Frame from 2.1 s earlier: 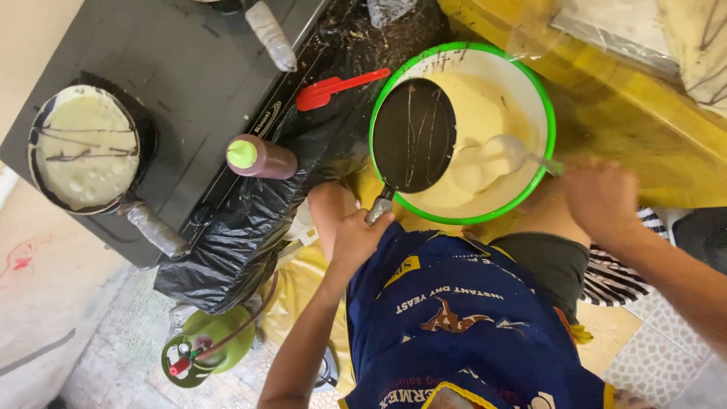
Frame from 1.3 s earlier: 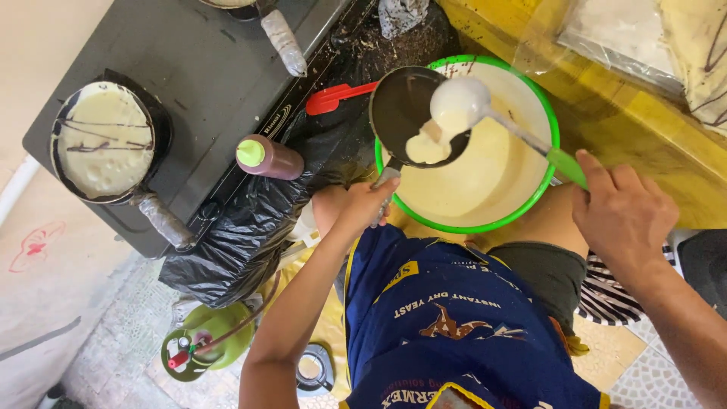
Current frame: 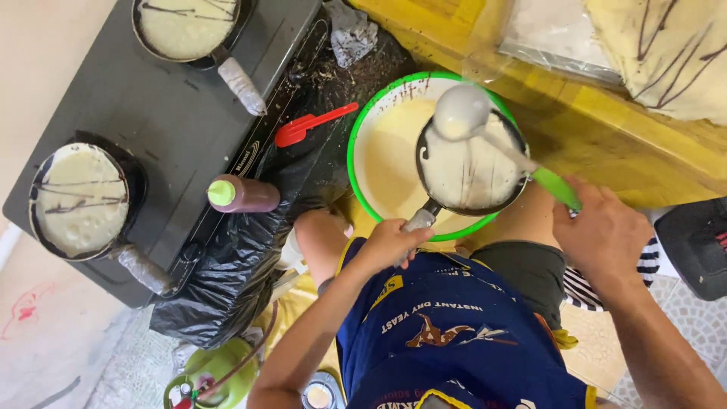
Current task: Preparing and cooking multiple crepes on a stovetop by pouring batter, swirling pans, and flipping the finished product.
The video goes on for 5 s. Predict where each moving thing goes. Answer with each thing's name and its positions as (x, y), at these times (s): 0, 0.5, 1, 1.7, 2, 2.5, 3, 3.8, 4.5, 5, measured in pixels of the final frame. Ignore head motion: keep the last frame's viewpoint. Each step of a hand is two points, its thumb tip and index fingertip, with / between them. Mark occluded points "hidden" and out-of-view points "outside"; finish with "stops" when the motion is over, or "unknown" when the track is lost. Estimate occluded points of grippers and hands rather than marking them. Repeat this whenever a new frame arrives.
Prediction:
black frying pan with wrapped handle: (471, 159) (495, 137) (435, 113) (414, 155) (407, 157) (416, 175) (194, 116) (94, 210) stops
black frying pan with wrapped handle: (80, 201) (80, 201) (80, 201) (80, 201) (80, 201) (80, 201) outside (547, 114) (679, 38) outside
metal ladle with green handle: (503, 148) (509, 126) (519, 154) (475, 214) (483, 219) hidden hidden (494, 237) stops
crepe with chocolate stripes: (81, 200) (81, 200) (81, 200) (81, 200) (81, 200) (81, 200) outside (546, 113) (674, 94) (701, 59)
left hand: (429, 235)/(418, 244) (460, 247)/(456, 244) (414, 200)/(401, 211) (355, 218)/(356, 226) (355, 223)/(359, 233) (368, 240)/(366, 238) (230, 231)/(242, 233) (148, 323)/(185, 273) (278, 277)/(306, 286) (403, 219)/(408, 220)
right hand: (565, 202)/(578, 179) (585, 197)/(589, 161) (583, 215)/(607, 195) (501, 232)/(508, 233) (512, 232)/(514, 222) (237, 287)/(246, 273) (69, 285)/(77, 282) (581, 233)/(566, 221) (719, 131)/outside (580, 114)/(596, 80)

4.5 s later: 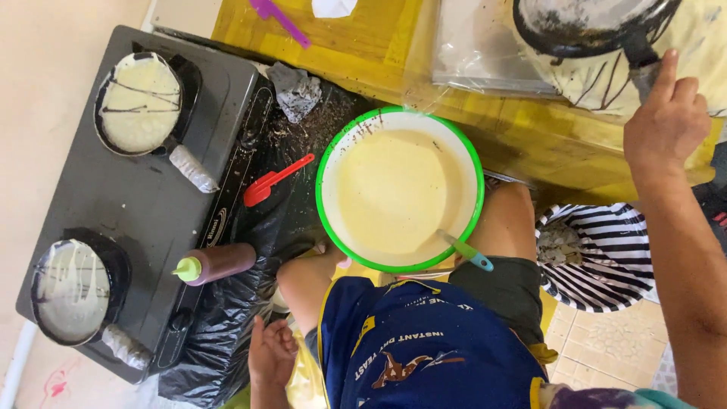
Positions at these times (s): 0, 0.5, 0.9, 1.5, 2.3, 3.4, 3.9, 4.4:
black frying pan with wrapped handle: (593, 17) (423, 14) (261, 146) (287, 162) (238, 169) (349, 222) (345, 213) (12, 375)
chocolate sauce squeeze bottle with green cap: (217, 262) (217, 262) (217, 262) (217, 262) (217, 262) (374, 198) (460, 232) (199, 267)
crepe with chocolate stripes: (602, 74) (601, 42) (601, 42) (590, 36) (542, 82) stops
left hand: (254, 320)/(283, 324) (349, 250)/(360, 248) (386, 251)/(377, 240) (351, 277)/(347, 267) (318, 292)/(315, 281) (351, 305)/(354, 321) (346, 298)/(354, 311) outside
right hand: (660, 102)/(671, 52) (498, 117)/(504, 82) (422, 192)/(416, 203) (561, 83)/(558, 78) (493, 133)/(492, 127) (397, 229)/(399, 184) (442, 243)/(458, 196) (221, 280)/(210, 237)

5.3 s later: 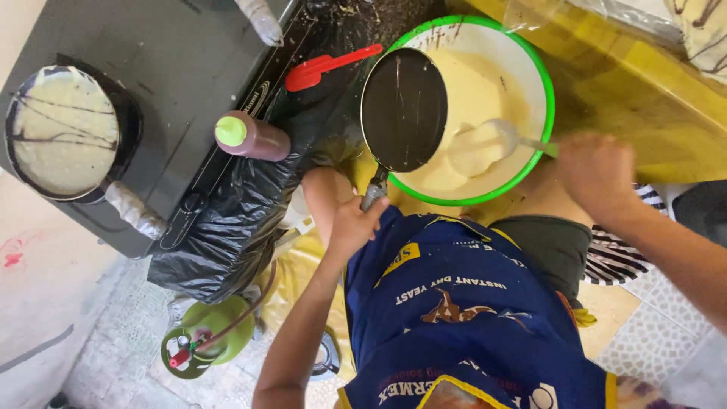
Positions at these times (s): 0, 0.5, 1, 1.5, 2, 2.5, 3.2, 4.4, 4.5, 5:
black frying pan with wrapped handle: (404, 110) (434, 99) (417, 90) (454, 48) (484, 117) (496, 109) (433, 113) (434, 110) (432, 125) outside
black frying pan with wrapped handle: (260, 19) (260, 19) (260, 19) (260, 19) (260, 19) (260, 19) (260, 19) (260, 19) (260, 19) outside
metal ladle with green handle: (523, 142) (522, 135) (520, 83) (534, 111) (540, 105) (564, 96) (538, 141) (521, 203) stops
left hand: (386, 202)/(375, 218) (397, 169)/(391, 192) (383, 167)/(390, 190) (441, 173)/(445, 188) (450, 176)/(435, 201) (443, 203)/(437, 216) (394, 187)/(372, 193) (414, 196)/(403, 213) (417, 201)/(415, 223) (274, 37)/(292, 53)
right hand: (579, 157)/(583, 158) (613, 179)/(614, 148) (611, 144)/(606, 101) (655, 187)/(641, 140) (609, 171)/(620, 135) (627, 174)/(639, 134) (580, 191)/(592, 186) (413, 92)/(407, 61) (331, 35)/(334, 26) outside

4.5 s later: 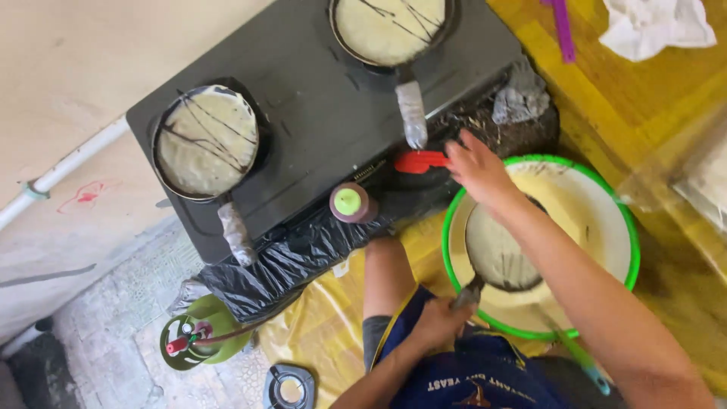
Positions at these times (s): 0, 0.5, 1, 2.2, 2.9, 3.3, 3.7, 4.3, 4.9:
black frying pan with wrapped handle: (507, 243) (403, 37) (389, 14) (375, 36) stops
black frying pan with wrapped handle: (390, 20) outside (682, 239) (618, 150) (208, 259) (454, 255) (510, 276) (308, 173) (333, 186)
chocolate sauce squeeze bottle with green cap: (352, 203) (352, 203) (352, 203) (352, 203) (336, 205) (558, 340) (608, 359) (470, 215) hidden
crepe with chocolate stripes: (390, 22) outside (647, 233) outside stops
left hand: (471, 309)/(461, 327) (408, 134)/(415, 149) (380, 91)/(395, 93) (613, 372)/(599, 299) (295, 379)/(291, 372) (423, 354)/(414, 357) (459, 358)/(449, 356) (363, 324)/(342, 319) (368, 355)/(362, 341)
right hand: (459, 153)/(459, 141) (555, 100)/(506, 82) (717, 383)/(662, 340) (614, 312)/(569, 300) (322, 227)/(349, 189) (515, 342)/(534, 293) (567, 348)/(594, 315) (451, 240)/(472, 190) (538, 255)/(540, 231)

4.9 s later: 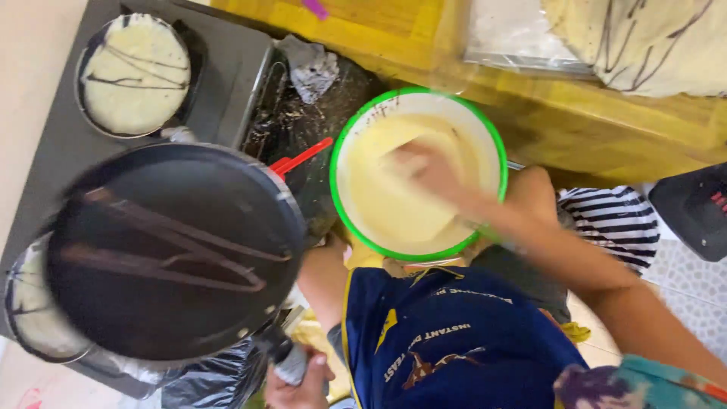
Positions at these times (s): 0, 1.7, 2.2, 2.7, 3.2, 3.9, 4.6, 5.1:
black frying pan with wrapped handle: (176, 252) (286, 185) (346, 188) (368, 177) (352, 175) (384, 143) (439, 180) (449, 168)
metal ladle with green handle: (488, 237) (488, 237) (467, 190) (483, 195) (432, 181) (433, 210) (490, 161) (481, 180)
left hand: (317, 362)/(305, 355) (367, 312)/(359, 307) (356, 280)/(353, 299) (354, 254)/(347, 268) (342, 245)/(353, 262) (398, 244)/(405, 255) (410, 277)/(407, 282) (420, 278)/(417, 282)
right hand: (413, 178)/(400, 158) (629, 114)/(628, 107) (514, 196)/(520, 199) (564, 214)/(570, 189) (523, 209)/(511, 184) (537, 240)/(518, 215) (560, 212)/(569, 185) (573, 227)/(576, 198)

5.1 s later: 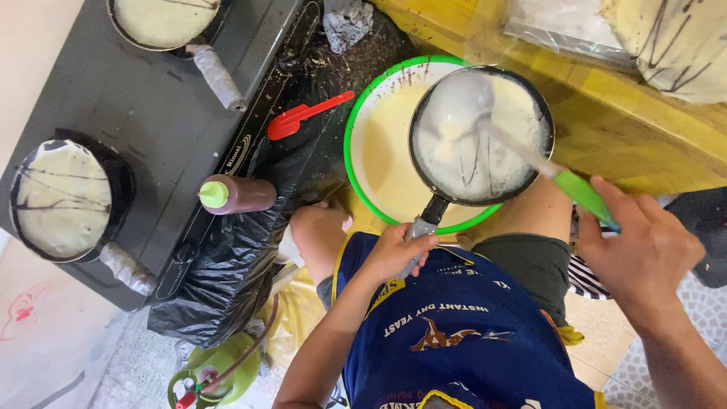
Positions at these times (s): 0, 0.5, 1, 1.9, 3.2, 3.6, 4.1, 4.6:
black frying pan with wrapped handle: (482, 136) (439, 158) (416, 144) (383, 142) (389, 142) (386, 140) stops
metal ladle with green handle: (517, 145) (528, 130) (484, 169) (443, 123) (443, 166) (427, 123) (486, 159) (468, 199)
left hand: (434, 240)/(429, 246) (402, 244)/(394, 250) (360, 241)/(353, 241) (357, 243)/(340, 250) (364, 238)/(347, 243) (364, 239)/(347, 242) (367, 236)/(350, 243) (373, 235)/(349, 238)
right hand: (598, 206)/(607, 177) (582, 190)/(600, 169) (525, 186)/(534, 190) (471, 124)/(475, 122) (494, 199)/(482, 175) (466, 155)/(457, 135) (522, 199)/(514, 174) (510, 240)/(497, 215)

